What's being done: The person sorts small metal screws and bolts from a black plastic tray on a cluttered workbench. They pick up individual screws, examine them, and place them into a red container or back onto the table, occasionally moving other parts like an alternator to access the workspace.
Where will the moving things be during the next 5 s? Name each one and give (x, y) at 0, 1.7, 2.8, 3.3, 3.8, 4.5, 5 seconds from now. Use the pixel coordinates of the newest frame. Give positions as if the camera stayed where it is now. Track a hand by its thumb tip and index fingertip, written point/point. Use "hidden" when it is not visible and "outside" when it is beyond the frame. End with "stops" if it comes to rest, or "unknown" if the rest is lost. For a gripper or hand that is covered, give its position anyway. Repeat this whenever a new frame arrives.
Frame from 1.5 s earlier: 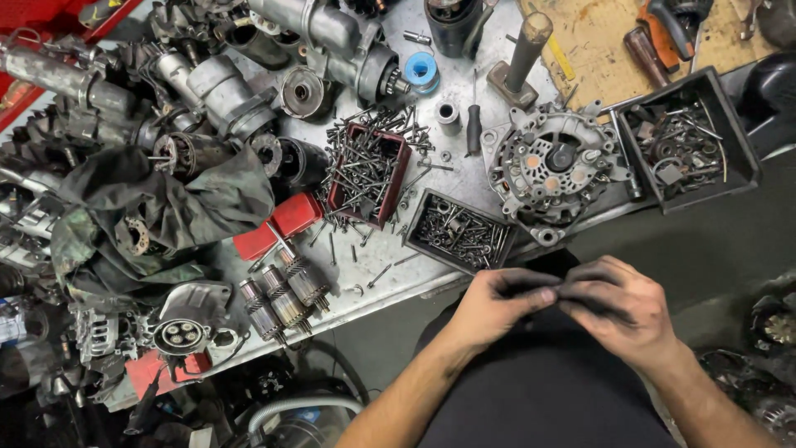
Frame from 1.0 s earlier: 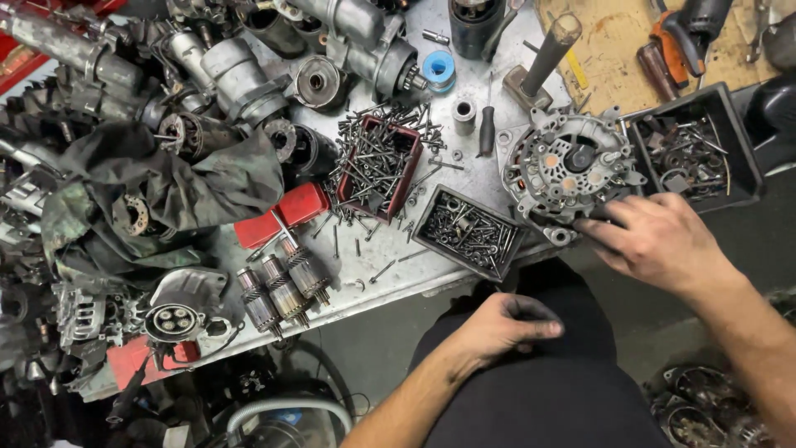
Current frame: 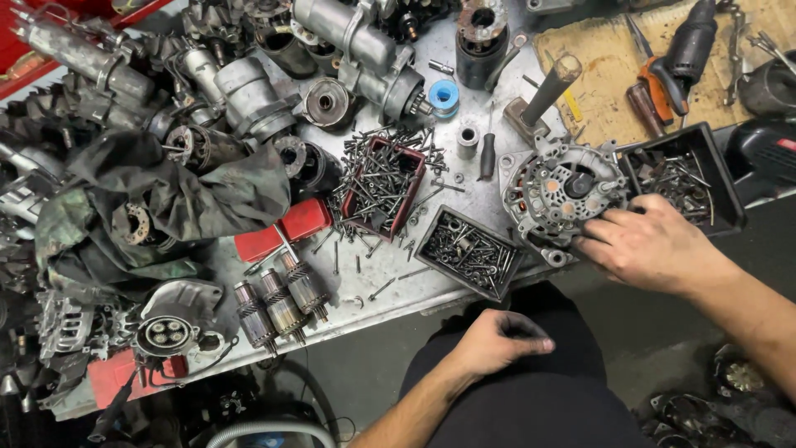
left hand: (549, 348)/(546, 345) (517, 343)/(521, 330) (376, 261)/(366, 259) (368, 250)/(355, 253) (411, 276)/(402, 263) (407, 264)/(401, 254) (397, 248)/(396, 241)
right hand: (599, 258)/(585, 238) (510, 220)/(518, 200) (512, 298)/(508, 294) (524, 305)/(518, 298) (508, 306)/(500, 291) stops

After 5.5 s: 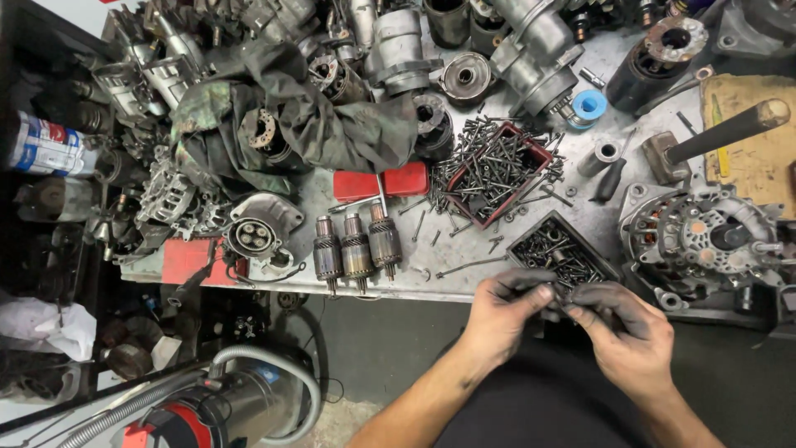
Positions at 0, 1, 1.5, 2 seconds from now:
small short screw: (556, 295) (569, 302) (574, 306) (585, 318)
left hand: (547, 294)/(552, 277) (555, 300)/(562, 292) (565, 309)/(570, 302) (577, 329)/(575, 316)
right hand: (573, 313)/(579, 305) (577, 313)/(581, 307) (589, 327)/(580, 313) (602, 325)/(597, 311)

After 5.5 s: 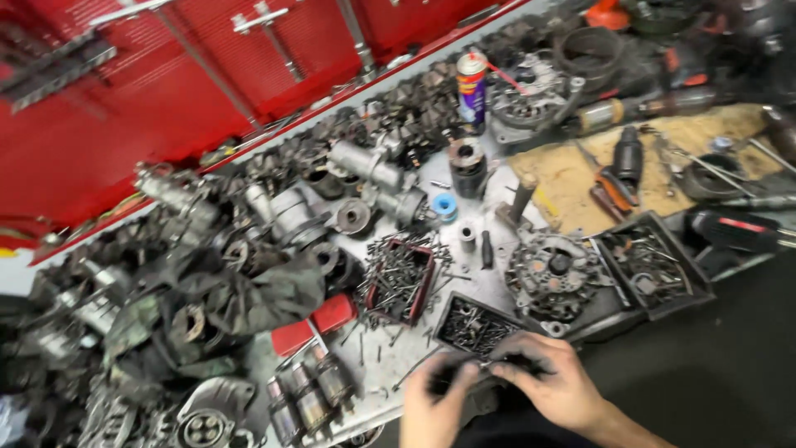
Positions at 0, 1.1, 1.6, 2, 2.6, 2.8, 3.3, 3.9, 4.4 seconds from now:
small short screw: (485, 365) (495, 373) (499, 381) (493, 398) (482, 414) (480, 412) hidden hidden hidden
left hand: (475, 378)/(477, 372) (490, 380)/(491, 369) (488, 397)/(485, 381) (482, 408)/(479, 398) (470, 417)/(475, 433) (469, 418)/(470, 432) (449, 405)/(457, 411) (387, 375)/(377, 374) (413, 376)/(405, 370)
right hand: (498, 373)/(499, 361) (511, 386)/(501, 366) (512, 380)/(510, 396) (508, 406)/(503, 398) (496, 427)/(488, 412) (496, 428)/(487, 417) (494, 418)/(488, 404) (502, 417)/(496, 404) (502, 415)/(496, 401)

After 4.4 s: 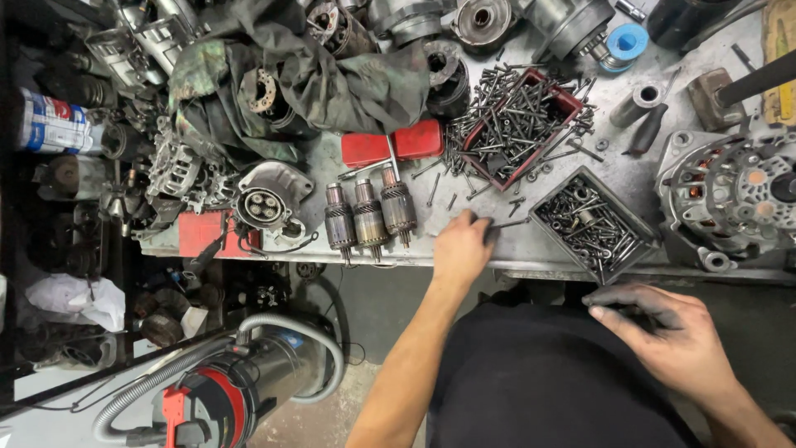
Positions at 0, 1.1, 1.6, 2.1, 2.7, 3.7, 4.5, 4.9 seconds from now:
long thin bolt: (509, 224) (493, 243) (560, 284) (566, 296) (576, 320) (601, 317) (608, 315) (608, 312)
left hand: (492, 234)/(485, 225) (506, 246)/(506, 233) (556, 292)/(560, 283) (561, 300)/(567, 292) (574, 331)/(578, 318) (573, 326)/(591, 308) (574, 325)/(602, 304) (584, 330)/(609, 315)
right hand: (601, 320)/(600, 304) (608, 303)/(606, 290) (596, 309)/(599, 294) (604, 324)/(599, 310) (619, 353)/(609, 344) (628, 334)/(619, 314) (627, 322)/(617, 327) (625, 313)/(627, 349)

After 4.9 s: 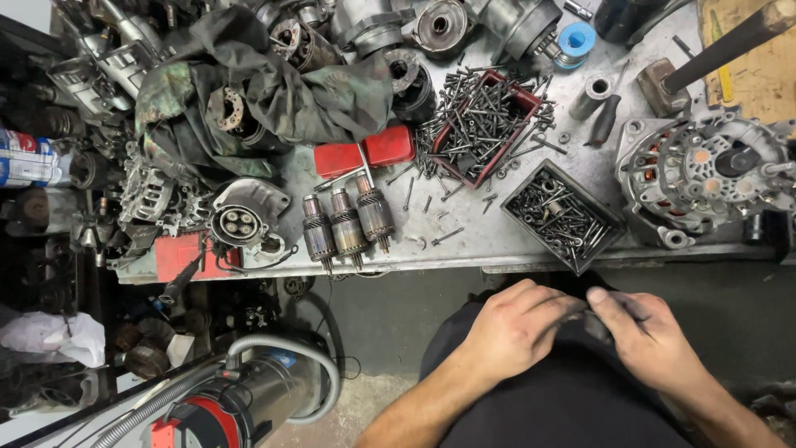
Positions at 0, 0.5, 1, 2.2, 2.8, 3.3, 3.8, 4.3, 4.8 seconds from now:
long thin bolt: (579, 301) (579, 297) (582, 299) (596, 303) (595, 306) (588, 304) (582, 301) (587, 289) (574, 283)
left hand: (557, 321)/(578, 304) (551, 313)/(566, 292) (557, 310)/(569, 294) (581, 309)/(585, 302) (572, 314)/(583, 302) (570, 312)/(578, 299) (551, 311)/(571, 293) (571, 301)/(576, 288) (554, 293)/(558, 279)
right hand: (597, 300)/(603, 336) (602, 305)/(597, 298) (604, 319)/(601, 297) (610, 322)/(627, 301) (615, 326)/(619, 310) (605, 318)/(610, 302) (591, 313)/(596, 300) (607, 305)/(611, 292) (596, 301)/(603, 286)

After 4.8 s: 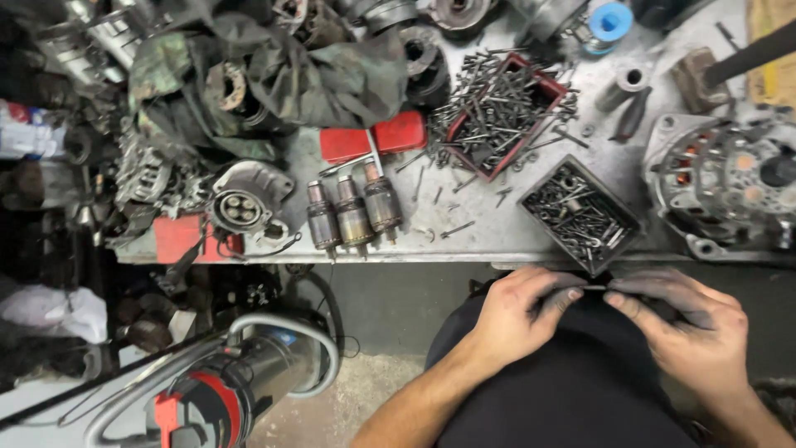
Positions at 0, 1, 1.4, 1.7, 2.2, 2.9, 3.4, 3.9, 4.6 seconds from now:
long thin bolt: (591, 287) hidden hidden hidden hidden (495, 200) stops
left hand: (569, 296)/(573, 282) (448, 232)/(443, 223) (448, 226)/(443, 208) (467, 221)/(458, 205) (487, 220)/(480, 208) outside outside outside outside
right hand: (612, 304)/(620, 290) (484, 243)/(490, 222) (552, 310)/(548, 301) (572, 307)/(568, 297) outside outside outside outside outside

